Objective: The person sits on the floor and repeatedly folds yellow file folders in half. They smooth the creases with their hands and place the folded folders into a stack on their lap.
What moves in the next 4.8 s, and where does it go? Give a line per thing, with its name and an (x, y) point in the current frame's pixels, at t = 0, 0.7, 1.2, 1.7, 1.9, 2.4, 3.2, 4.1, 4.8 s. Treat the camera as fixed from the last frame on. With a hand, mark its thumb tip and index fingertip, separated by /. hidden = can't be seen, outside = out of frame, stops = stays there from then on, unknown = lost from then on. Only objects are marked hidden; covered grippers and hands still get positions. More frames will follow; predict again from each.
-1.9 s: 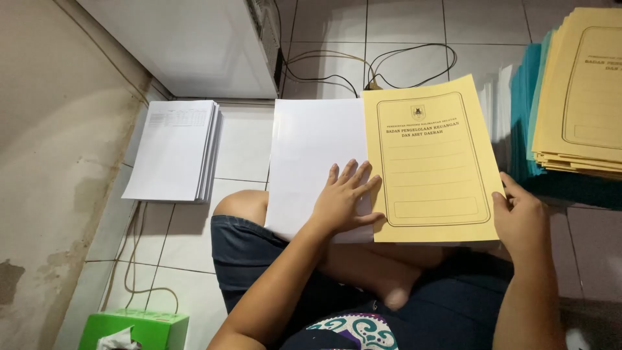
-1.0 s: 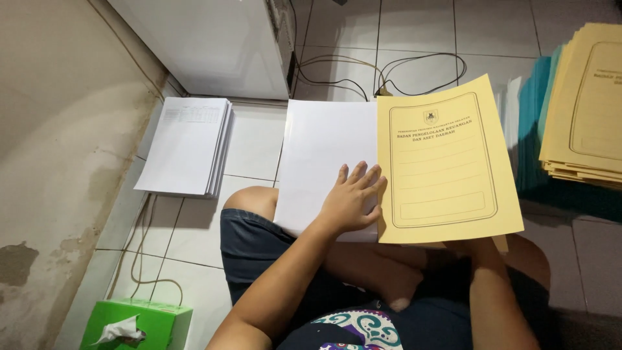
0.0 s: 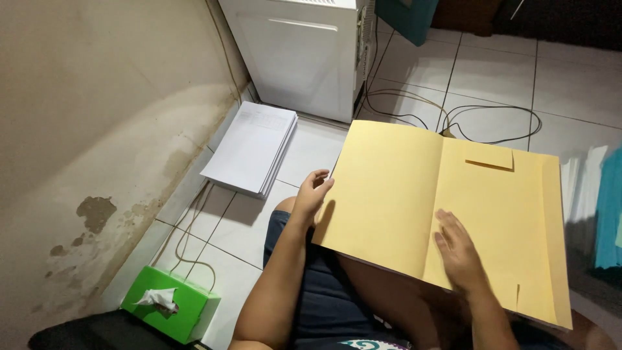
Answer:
left hand: (331, 180)/(329, 173) (345, 191)/(337, 185) (339, 189)/(334, 185) (331, 189)/(328, 186) (330, 190)/(327, 186) (441, 218)/(441, 192) (440, 219)/(440, 192) (449, 225)/(445, 193) (447, 222)/(442, 191)
right hand: (437, 234)/(437, 213) (541, 251)/(568, 242) (490, 249)/(497, 228) (452, 259)/(461, 238) (448, 262)/(456, 242) (450, 261)/(461, 256) (502, 271)/(544, 261) (531, 204)/(547, 188) (534, 254)/(550, 233)

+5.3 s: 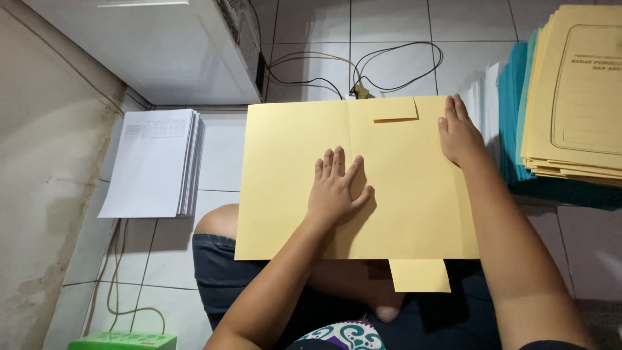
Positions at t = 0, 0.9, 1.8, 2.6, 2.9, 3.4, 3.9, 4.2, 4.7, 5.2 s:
yellow file folder: (356, 179) (363, 181) (364, 180) (354, 180) (354, 178) (357, 179) (362, 176) (356, 163) (361, 161) (341, 175)
left hand: (372, 190)/(360, 159) (372, 192)/(360, 160) (370, 190)/(359, 159) (358, 178)/(351, 154) (367, 154)/(358, 131) (275, 159)/(261, 141) (263, 172)/(260, 176) (260, 168)/(254, 180) (260, 163)/(251, 172) (236, 185)/(236, 191)
right hand: (441, 119)/(449, 99) (392, 206)/(405, 176) (362, 112)/(374, 107) (445, 154)/(463, 134) (447, 159)/(463, 138) (451, 156)/(466, 134) (453, 143)/(472, 154) (439, 117)/(454, 131) (442, 123)/(454, 137) (426, 134)/(439, 148)

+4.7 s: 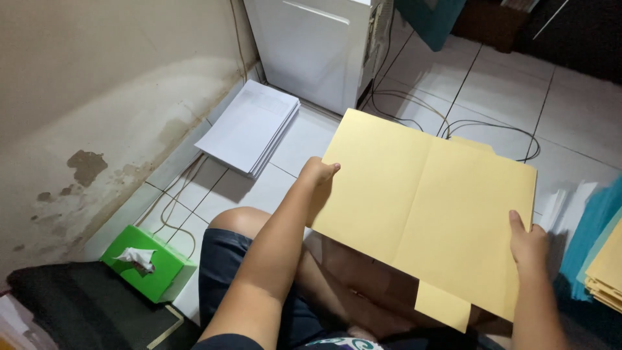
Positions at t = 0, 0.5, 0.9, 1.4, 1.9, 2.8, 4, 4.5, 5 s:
yellow file folder: (420, 206) (398, 209) (407, 201) (373, 211) (368, 209) (366, 216) (376, 235) stops
left hand: (338, 165)/(325, 168) (314, 171)/(308, 177) (318, 157)/(314, 157) (289, 182)/(284, 182) (286, 180)/(280, 184) (283, 173)/(278, 177) (298, 191)/(295, 194) (287, 197)/(282, 192) (357, 244)/(362, 220)
right hand: (512, 211)/(517, 230) (492, 213)/(498, 232) (506, 209)/(509, 224) (465, 213)/(468, 224) (455, 206)/(460, 221) (462, 230)/(464, 242) (468, 246)/(471, 258) (468, 238)/(473, 255) (361, 260)/(373, 236)

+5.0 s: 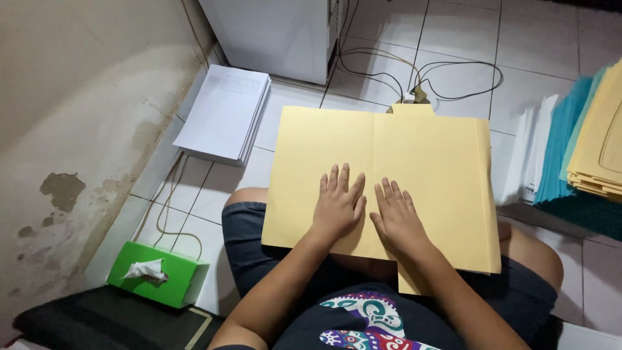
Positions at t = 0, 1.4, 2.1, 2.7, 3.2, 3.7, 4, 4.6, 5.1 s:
yellow file folder: (379, 185) (372, 186) (373, 187) (371, 185) (373, 187) (378, 186) (342, 181) stops
yellow file folder: (605, 126) (605, 126) (605, 126) (605, 126) outside (611, 150) (445, 186) (435, 193) (428, 209)
left hand: (365, 198)/(362, 176) (382, 191)/(362, 176) (388, 195)/(378, 169) (380, 189)/(373, 167) (393, 182)/(385, 169) (405, 176)/(401, 176) (378, 194)/(373, 191) (383, 260)/(361, 296) (350, 289)/(361, 268)
right hand: (371, 213)/(376, 188) (438, 202)/(469, 187) (382, 161)/(390, 139) (540, 163)/(543, 157) (573, 166)/(573, 172) (510, 166)/(521, 186) (396, 238)/(394, 233) (475, 222)/(475, 212) (469, 220)/(463, 206)

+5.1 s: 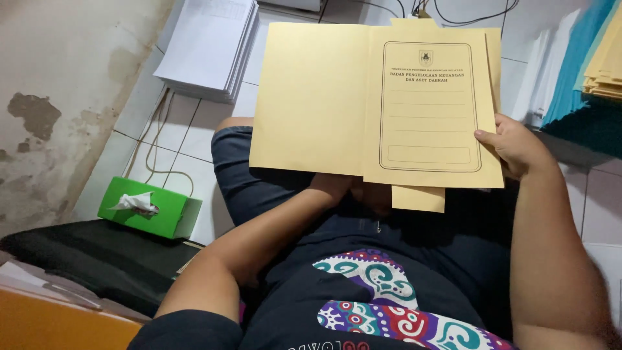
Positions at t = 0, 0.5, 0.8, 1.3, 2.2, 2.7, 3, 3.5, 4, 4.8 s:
yellow file folder: (335, 102) (335, 102) (335, 102) (335, 102) (343, 103) (343, 104) (342, 104) (339, 103) (316, 98) hidden
yellow file folder: (430, 107) (428, 106) (428, 106) (431, 110) (437, 114) (434, 114) (434, 115) (437, 101) (409, 105) (373, 106)
left hand: (346, 217)/(358, 198) (414, 234)/(406, 219) (404, 217)/(410, 213) (385, 223)/(383, 216) (372, 133)/(370, 95) (370, 139)/(376, 100) (370, 141)/(376, 99) (370, 140)/(376, 100) (352, 134)/(358, 118) (386, 62)/(384, 42)
right hand: (474, 133)/(468, 121) (471, 130)/(468, 116) (471, 132)/(469, 119) (474, 132)/(473, 121) (484, 132)/(499, 107) (481, 133)/(497, 108) (483, 134)/(497, 112) (553, 82)/(496, 77) (365, 125)/(370, 105) (363, 127)/(371, 117)

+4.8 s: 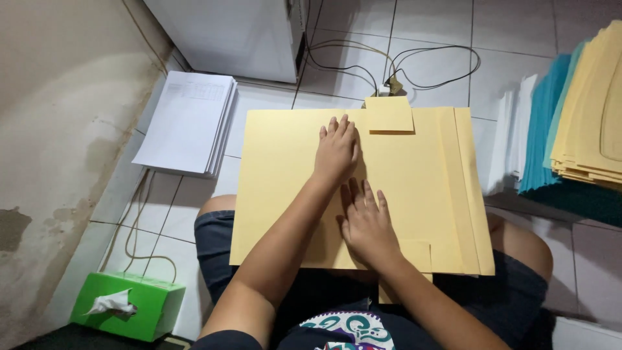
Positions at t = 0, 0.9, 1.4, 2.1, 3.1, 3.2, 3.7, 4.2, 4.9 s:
yellow file folder: (348, 190) (354, 189) (353, 188) (351, 189) (353, 190) (355, 191) (356, 189) (361, 190) (350, 190)
left hand: (357, 144)/(354, 124) (369, 152)/(359, 126) (369, 149)/(359, 126) (370, 151)/(357, 127) (368, 152)/(355, 128) (367, 152)/(355, 129) (369, 152)/(358, 128) (367, 150)/(359, 128) (366, 148)/(357, 126)
right hand: (339, 217)/(347, 202) (424, 199)/(443, 177) (444, 157)/(453, 136) (436, 131)/(444, 112) (399, 275)/(377, 226) (404, 276)/(384, 225) (373, 162)/(386, 137) (384, 117)/(393, 114) (431, 159)/(452, 141)

